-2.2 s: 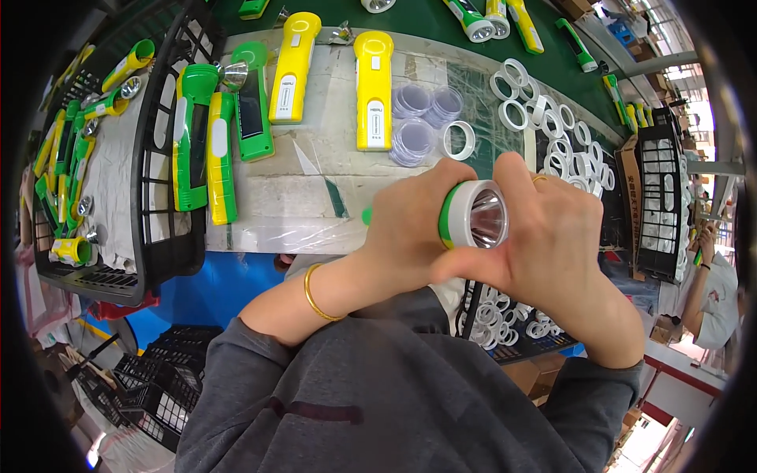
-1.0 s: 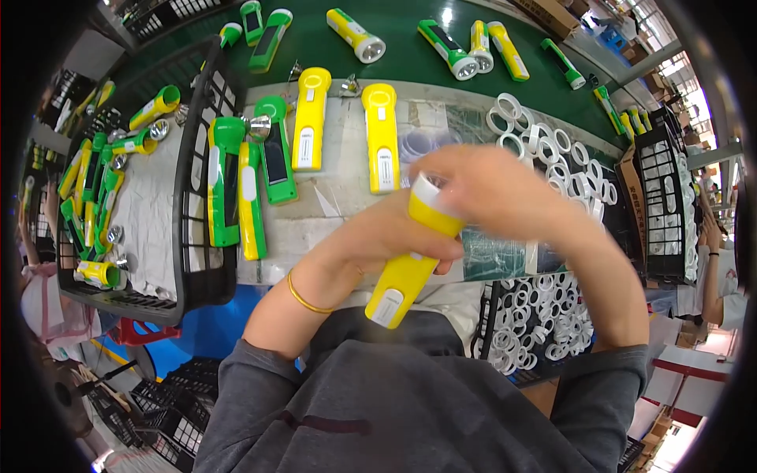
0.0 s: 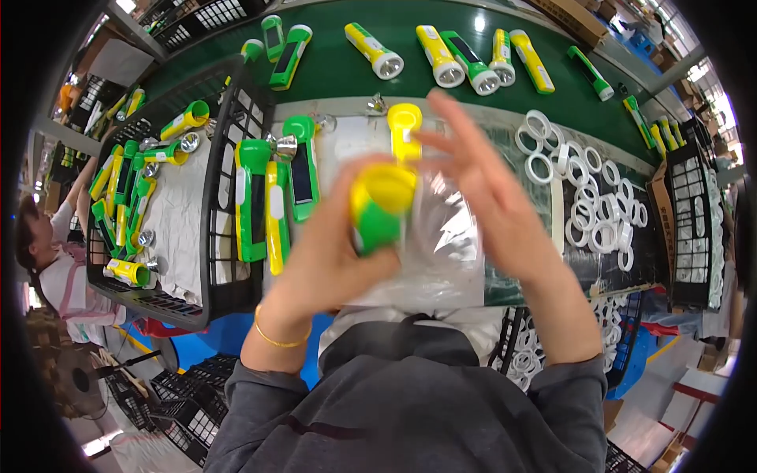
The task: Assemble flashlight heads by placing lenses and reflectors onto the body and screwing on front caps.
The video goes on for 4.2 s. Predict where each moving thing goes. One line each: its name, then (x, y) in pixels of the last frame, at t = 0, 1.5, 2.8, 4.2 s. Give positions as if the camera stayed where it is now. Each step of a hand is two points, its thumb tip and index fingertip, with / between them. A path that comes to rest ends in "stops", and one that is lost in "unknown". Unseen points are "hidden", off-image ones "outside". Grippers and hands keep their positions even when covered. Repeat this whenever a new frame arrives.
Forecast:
yellow and green flashlight: (378, 210) (445, 309) (428, 309) (444, 302)
silver reflector cup: hidden (457, 309) (430, 312) (454, 303)
left hand: (390, 238)/(384, 155) (466, 366)/(484, 283) (446, 334)/(463, 288) (473, 347)/(470, 268)
right hand: (461, 161)/(441, 109) (461, 346)/(460, 319) (520, 270)/(507, 259) (467, 289)/(479, 271)

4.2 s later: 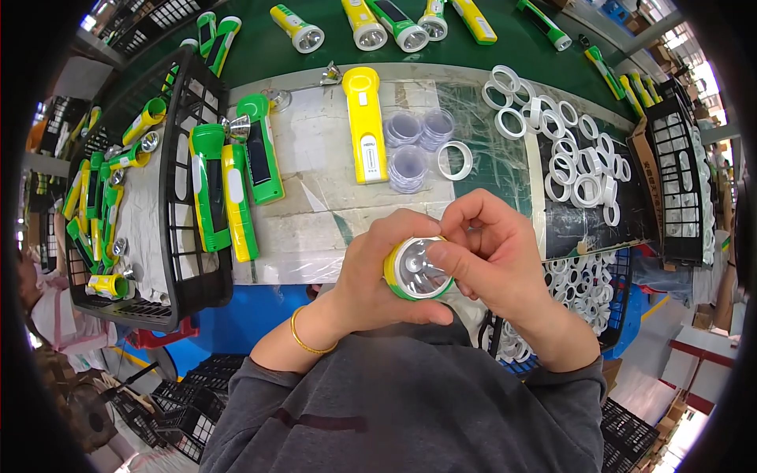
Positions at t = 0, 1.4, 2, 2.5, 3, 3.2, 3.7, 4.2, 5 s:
yellow and green flashlight: (410, 268) (392, 262) (394, 226) (378, 194) (372, 195) (394, 201) (377, 236) (390, 317) (359, 185)
white front cap ring: (454, 160) (407, 259) (405, 225) (425, 176) (424, 164) (394, 209) (387, 206) (396, 344) (422, 166)
clear round lens: (422, 266) (407, 261) (441, 221) (438, 206) (435, 192) (434, 186) hidden hidden hidden
silver reflector cup: (421, 268) (406, 262) (439, 222) hidden hidden hidden hidden hidden hidden
left hand: (449, 315)/(432, 227) (433, 323)/(418, 218) (445, 242)/(423, 201) (426, 196)/(415, 175) (411, 184)/(401, 156) (431, 208)/(416, 173) (436, 234)/(431, 188) (432, 320)/(454, 274) (398, 169)/(390, 139)
right hand: (432, 251)/(443, 230) (449, 301)/(389, 237) (401, 275)/(440, 188) (409, 187)/(454, 156) (418, 149)/(436, 140) (392, 198)/(395, 136) (373, 221)/(382, 169) (396, 336)/(374, 263) (396, 139)/(432, 146)

